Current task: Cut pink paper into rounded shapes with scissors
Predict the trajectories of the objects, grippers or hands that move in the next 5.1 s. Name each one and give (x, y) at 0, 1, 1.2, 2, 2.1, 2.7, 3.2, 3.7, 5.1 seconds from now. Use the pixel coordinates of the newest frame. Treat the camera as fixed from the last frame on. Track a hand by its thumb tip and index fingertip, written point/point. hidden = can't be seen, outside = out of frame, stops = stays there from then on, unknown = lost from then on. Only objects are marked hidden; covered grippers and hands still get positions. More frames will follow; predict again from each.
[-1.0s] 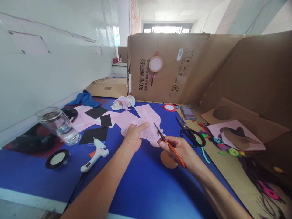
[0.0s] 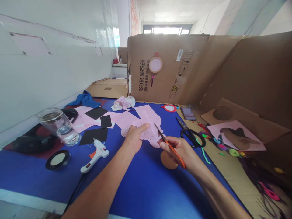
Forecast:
pink flower-shaped paper cutout: (149, 129) (149, 129) (149, 129) (150, 129) (150, 131) (149, 138) stops
left hand: (151, 124)/(150, 119) (153, 124)/(150, 123) (153, 125)/(151, 121) (148, 122)/(147, 122) (147, 122)/(146, 123) (151, 135)/(150, 135) (153, 135)/(151, 134) stops
right hand: (157, 145)/(160, 148) (157, 144)/(160, 148) (157, 144)/(161, 148) (158, 145)/(161, 148) (159, 145)/(164, 150) (160, 155)/(168, 156) (161, 153)/(170, 157) (160, 154)/(167, 147) (163, 153)/(161, 144)

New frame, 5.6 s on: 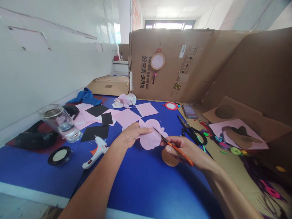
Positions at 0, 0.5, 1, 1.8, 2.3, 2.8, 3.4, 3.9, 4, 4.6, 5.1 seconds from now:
left hand: (155, 131)/(154, 129) (155, 131)/(154, 130) (155, 132)/(154, 131) (155, 128)/(153, 130) (156, 127)/(154, 129) (156, 125)/(155, 127) (157, 124)/(156, 127) (157, 123)/(156, 126) (158, 123)/(157, 126) (157, 125)/(153, 127) (154, 128)/(147, 129)
right hand: (164, 149)/(163, 148) (163, 152)/(163, 150) (162, 153)/(162, 149) (162, 149)/(162, 149) (163, 146)/(160, 148) (163, 145)/(161, 148) (163, 143)/(163, 149) (162, 143)/(163, 148) (162, 143)/(163, 147) (165, 144)/(164, 148) (165, 147)/(166, 152)

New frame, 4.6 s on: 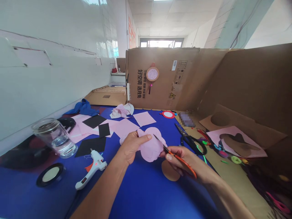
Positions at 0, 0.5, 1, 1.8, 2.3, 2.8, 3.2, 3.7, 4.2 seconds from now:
orange-handled scissors: (174, 155) (173, 158) (173, 158) (176, 157) (176, 155) (179, 157) stops
left hand: (155, 136)/(151, 139) (152, 139)/(146, 141) (154, 138)/(144, 140) (155, 136)/(146, 138) stops
right hand: (164, 157)/(164, 161) (165, 161)/(166, 165) (165, 160)/(165, 165) (169, 159)/(165, 164) (169, 157)/(166, 163) (171, 159)/(166, 161) (173, 162)/(168, 160) (175, 163)/(171, 162) (176, 161)/(171, 160)

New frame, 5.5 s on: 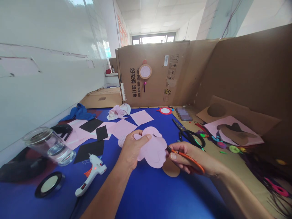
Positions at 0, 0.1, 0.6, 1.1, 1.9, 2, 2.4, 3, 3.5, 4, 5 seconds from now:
right hand: (169, 155)/(172, 162) (168, 155)/(172, 161) (168, 156)/(171, 150) (168, 157)/(161, 147) (167, 155)/(169, 160) (167, 155)/(171, 161) (166, 155)/(172, 161) (165, 162)/(175, 163) (166, 161)/(175, 163) (165, 160)/(176, 164) (167, 158)/(171, 163)

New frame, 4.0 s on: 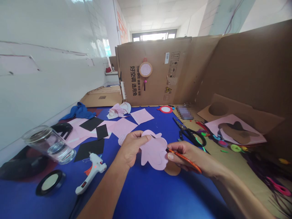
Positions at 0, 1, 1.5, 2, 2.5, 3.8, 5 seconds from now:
right hand: (166, 159)/(176, 163) (167, 157)/(171, 162) (167, 160)/(169, 161) (166, 159)/(168, 162) (165, 160)/(168, 163) (162, 159)/(172, 162) (164, 161)/(165, 158)

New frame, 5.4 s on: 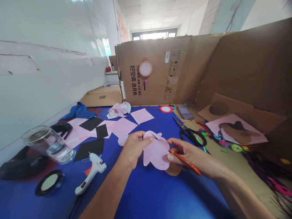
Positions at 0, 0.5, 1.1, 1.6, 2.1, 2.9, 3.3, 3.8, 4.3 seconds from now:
orange-handled scissors: (175, 154) (179, 154) (181, 140) (180, 140) (178, 142) (175, 143) (176, 142) (178, 140) (179, 140)
pink flower-shaped paper cutout: (156, 150) (153, 146) (153, 138) (159, 143) (160, 148) (163, 155) (165, 156) (163, 151) (159, 144)
left hand: (157, 137)/(152, 140) (153, 135)/(150, 138) (149, 130)/(146, 131) (157, 136)/(153, 135) (160, 142)/(155, 139) (162, 146)/(159, 144) (164, 146)/(160, 144) (161, 143)/(156, 141) (156, 138)/(152, 137)
right hand: (165, 160)/(168, 153) (168, 161)/(171, 151) (170, 147)/(173, 136) (169, 148)/(173, 135) (167, 148)/(171, 136) (167, 152)/(170, 139) (168, 152)/(170, 138) (169, 147)/(172, 135) (166, 142)/(171, 135)

